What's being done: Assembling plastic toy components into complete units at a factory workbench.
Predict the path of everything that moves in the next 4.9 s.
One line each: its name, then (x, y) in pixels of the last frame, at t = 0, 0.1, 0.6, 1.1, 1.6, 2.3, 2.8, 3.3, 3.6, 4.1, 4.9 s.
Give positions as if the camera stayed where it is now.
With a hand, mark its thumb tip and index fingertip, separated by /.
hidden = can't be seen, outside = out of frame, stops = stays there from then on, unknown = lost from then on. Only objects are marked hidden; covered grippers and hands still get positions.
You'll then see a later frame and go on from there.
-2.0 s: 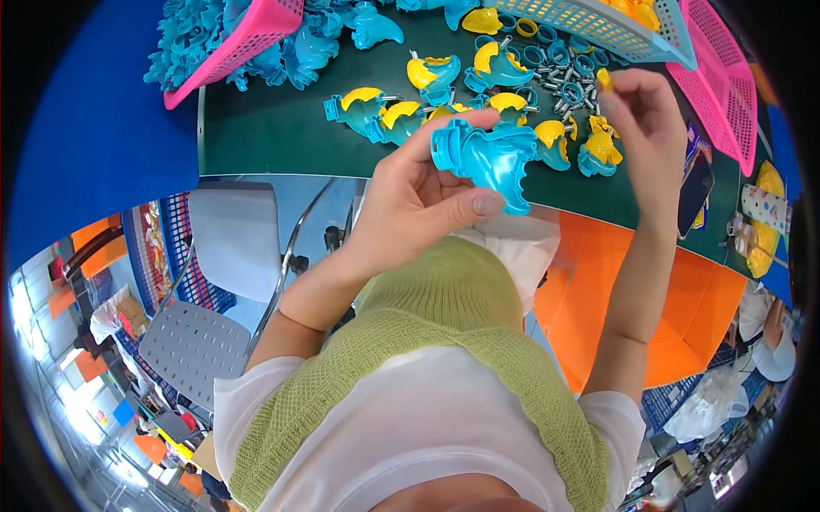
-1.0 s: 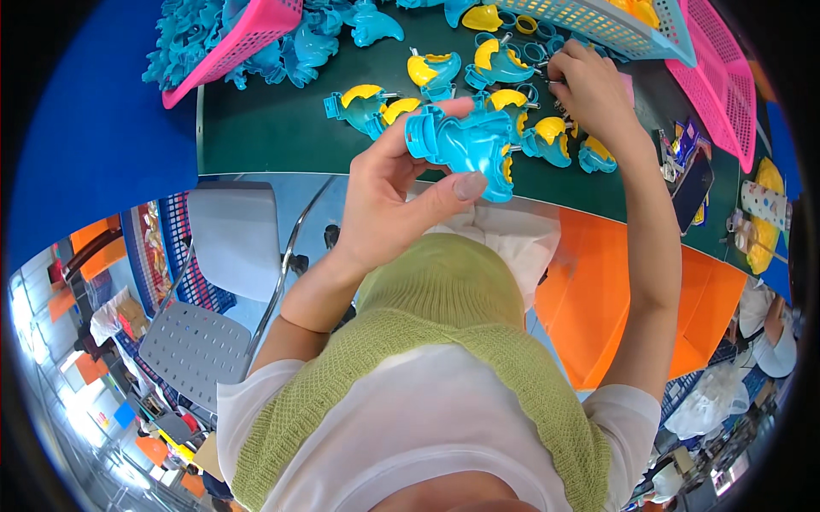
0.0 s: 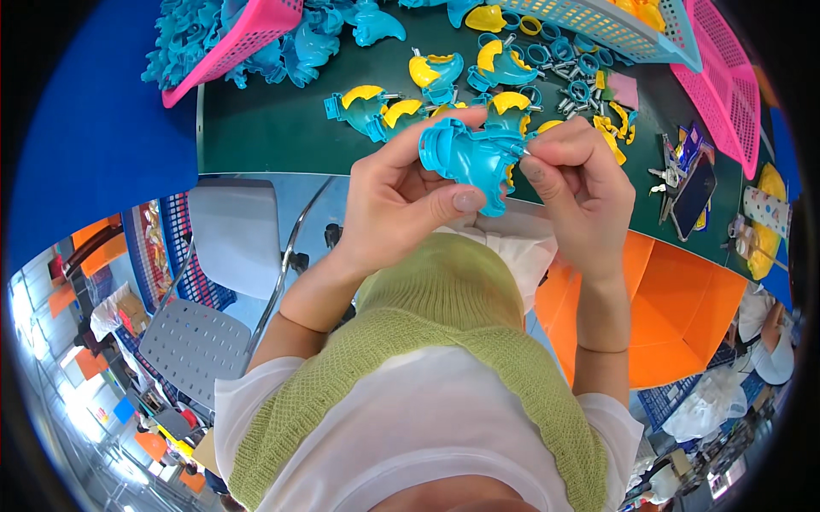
teal toy body shell: (471, 159) (473, 160) (473, 174) (455, 148) (471, 152) (483, 169) (479, 172) (462, 164) (417, 110) (451, 143) (484, 161)
large curved yellow plastic piece: (484, 18) (484, 18) (484, 18) (484, 18) (484, 18) (484, 18) (484, 18) (484, 18) (484, 18) (484, 18) (466, 27)
small toothed yellow plastic piece: hidden hidden hidden hidden hidden (566, 153) (510, 149) (504, 163) (460, 123) (488, 166) (503, 194)
small metal pin: (523, 151) (520, 151) (524, 172) (512, 134) (527, 141) (519, 117) (510, 115) (516, 129) (476, 85) (511, 139) (531, 175)
left hand: (480, 203)/(476, 116) (477, 201)/(471, 113) (470, 218)/(484, 139) (464, 192)/(464, 115) (476, 185)/(467, 106) (510, 219)/(463, 121) (508, 232)/(460, 131) (483, 212)/(456, 127) (418, 144)/(409, 90) (448, 171)/(431, 96) (465, 172)/(474, 124)
right hand: (525, 166)/(535, 156) (522, 168)/(532, 160) (528, 194)/(542, 184) (608, 121)/(605, 102) (624, 113)/(630, 109) (572, 167)/(594, 142) (514, 178)/(525, 159) (506, 190)/(513, 176) (626, 108)/(613, 88) (567, 54)/(567, 43) (492, 17)/(496, 15)

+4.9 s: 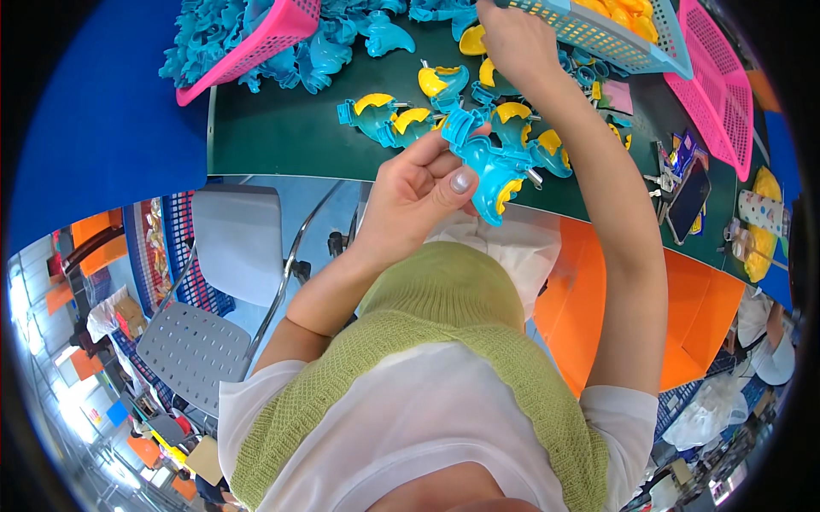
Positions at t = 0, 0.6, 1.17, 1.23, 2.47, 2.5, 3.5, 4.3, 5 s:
teal toy body shell: (489, 164) (479, 153) (486, 163) (489, 162) (468, 127) (462, 126) (332, 149) (324, 158) (322, 156)
empty pink basket: (714, 87) (714, 87) (714, 87) (714, 87) (714, 87) (714, 87) (725, 70) hidden hidden
large curved yellow plastic piece: (473, 40) (513, 93) (534, 117) (533, 115) (472, 111) (460, 116) (314, 122) (306, 136) (307, 131)
small toothed yellow plastic piece: (507, 195) (508, 178) (510, 193) (512, 193) (497, 169) (492, 169) hidden hidden hidden
small metal pin: (533, 177) (526, 151) (527, 172) (529, 172) hidden hidden hidden hidden hidden
left hand: (473, 171)/(479, 130) (482, 187)/(458, 121) (486, 194)/(465, 142) (490, 195)/(469, 143) (481, 156)/(477, 118) (480, 155)/(474, 119) (318, 137)/(313, 134) (304, 151)/(301, 147) (303, 149)/(301, 142)
right hand: (496, 31)/(499, 29) (533, 102)/(524, 79) (536, 130)/(535, 104) (535, 125)/(538, 97) (500, 111)/(514, 107) (493, 115)/(506, 110) (724, 116)/(728, 111) (719, 67)/(717, 59) (723, 78)/(724, 74)

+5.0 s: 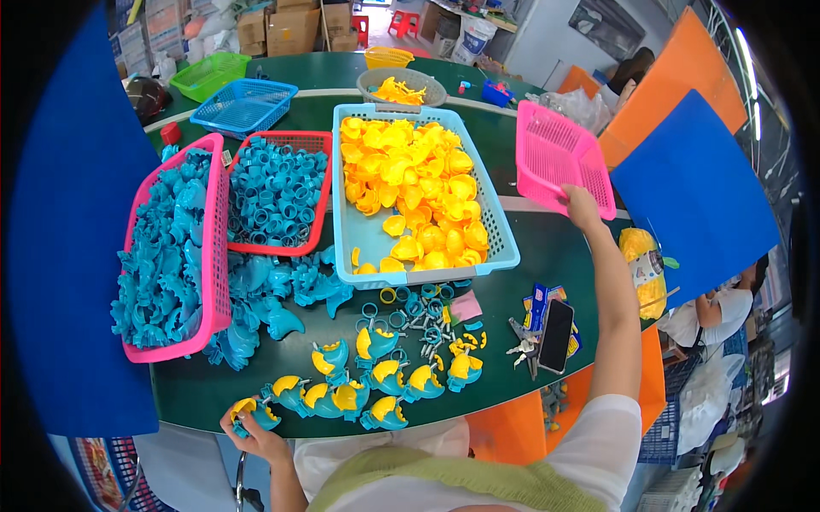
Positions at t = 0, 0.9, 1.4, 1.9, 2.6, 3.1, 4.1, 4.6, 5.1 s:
teal toy body shell: (256, 419) (388, 417) (393, 412) (385, 414) (387, 417) (401, 422) (264, 418) (273, 429) (273, 429)
teal toy body shell: (238, 340) (238, 340) (238, 340) (238, 340) (238, 340) (238, 340) (238, 340) (246, 337) (254, 369)
empty pink basket: (561, 159) (542, 211) stops
large curved yellow plastic piece: (243, 407) (415, 401) (408, 392) (396, 394) (403, 398) (415, 411) (251, 405) (256, 413) (256, 413)
left hand: (240, 414)/(237, 407) (412, 414)/(404, 396) (408, 436)/(392, 394) (403, 436)/(384, 394) (406, 440)/(389, 400) (419, 451)/(394, 395) (279, 418)/(239, 402) (247, 357)/(245, 331) (260, 392)/(245, 364)
right hand: (559, 203)/(559, 198) (424, 414)/(423, 401) (421, 391)/(420, 385) (408, 392)/(409, 386) (404, 399)/(409, 391) (426, 421)/(419, 401) (437, 411)/(429, 405) (443, 412)/(438, 404) (463, 391)/(456, 384)

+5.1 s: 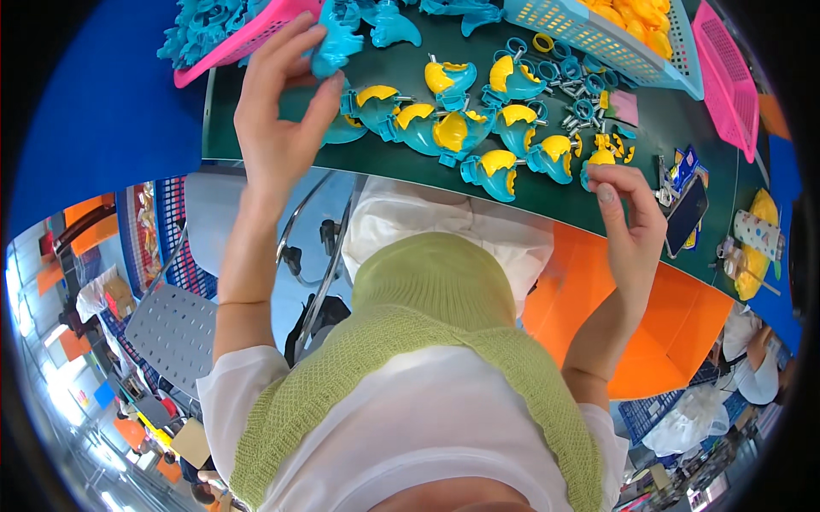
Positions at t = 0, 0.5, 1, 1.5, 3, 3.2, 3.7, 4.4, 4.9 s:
teal toy body shell: (336, 45) (492, 149) (496, 159) (492, 166) (494, 174) (493, 180) (473, 173) (446, 173) (486, 159)
small metal pin: hidden hidden hidden (572, 121) (554, 166) (546, 166) (523, 181) (496, 188) (532, 155)
left hand: (334, 80)/(324, 35) (457, 182)/(481, 129) (488, 209)/(489, 117) (481, 209)/(485, 129) (504, 219)/(492, 135) (501, 228)/(494, 143) (500, 199)/(494, 146) (482, 170)/(471, 149) (501, 196)/(494, 127)
right hand: (603, 187)/(597, 174) (596, 136)/(600, 129) (582, 135)/(590, 134) (581, 124)/(577, 113) (564, 178)/(559, 151) (553, 177)/(548, 156) (527, 190)/(525, 179) (501, 196)/(505, 187) (552, 175)/(549, 149)

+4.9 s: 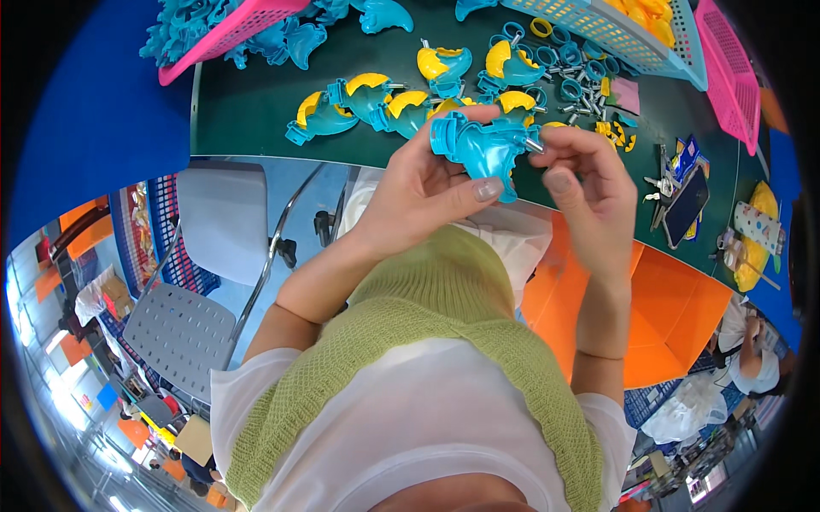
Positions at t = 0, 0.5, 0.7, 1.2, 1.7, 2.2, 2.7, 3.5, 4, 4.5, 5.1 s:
teal toy body shell: (484, 150) (476, 146) (477, 148) (494, 161) (492, 172) (491, 172) (490, 170) (483, 141) (495, 147) (500, 161) (491, 177)
small toothed yellow plastic piece: hidden hidden (617, 124) (651, 105) (536, 155) (526, 153) (520, 155) (515, 158) (526, 173) (522, 193) (509, 210)
small metal pin: (533, 145) (528, 136) (528, 139) (549, 146) (533, 125) (527, 122) (527, 121) (541, 133) (549, 151) (548, 177) (534, 196)
left hand: (501, 188)/(492, 115) (487, 186)/(472, 106) (488, 190)/(476, 111) (506, 209)/(490, 121) (516, 226)/(476, 137) (515, 222)/(475, 140) (508, 221)/(467, 140) (485, 185)/(464, 95) (496, 190)/(479, 106) (493, 199)/(486, 120) (482, 219)/(481, 141)
right hand: (554, 166)/(550, 138) (640, 137)/(641, 130) (627, 132)/(630, 126) (649, 120)/(647, 110) (538, 182)/(561, 164) (526, 182)/(545, 171) (523, 182)/(536, 168) (644, 105)/(640, 93) (627, 123)/(629, 112) (609, 85)/(611, 77) (559, 72)/(557, 62)

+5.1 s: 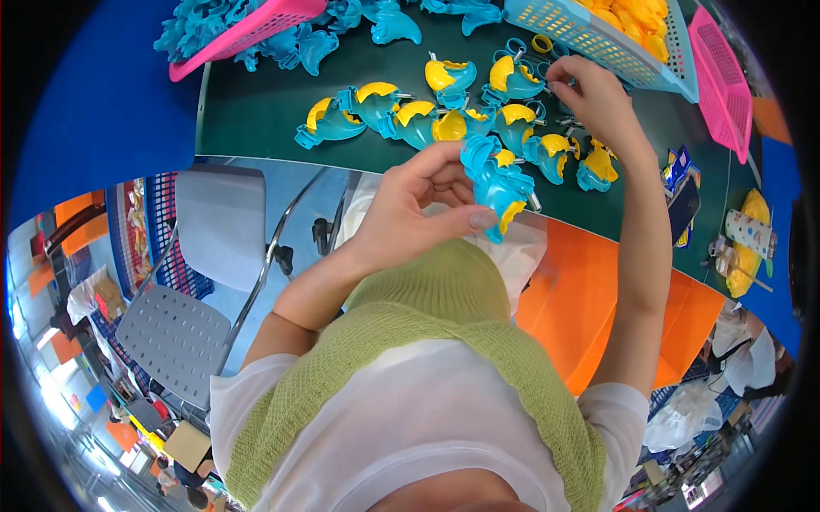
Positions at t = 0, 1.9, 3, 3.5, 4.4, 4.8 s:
teal toy body shell: (495, 184) (479, 166) (502, 174) (496, 179) (484, 176) (490, 171)
large curved yellow plastic piece: hidden hidden (572, 131) (512, 157) (498, 153) (521, 163)
small toothed yellow plastic piece: (511, 215) (499, 194) (528, 201) (523, 208) (510, 213) (511, 201)
small metal pin: (534, 202) (527, 177) (547, 180) hidden hidden hidden
left hand: (486, 223)/(485, 150) (472, 195)/(472, 131) (505, 216)/(485, 152) (505, 218)/(481, 157) (494, 205)/(479, 161) (494, 223)/(484, 163)
right hand: (558, 87)/(556, 77) (630, 0)/outside (565, 132)/(572, 107) (527, 158)/(526, 134) (523, 160)/(526, 147) (515, 170)/(535, 151)

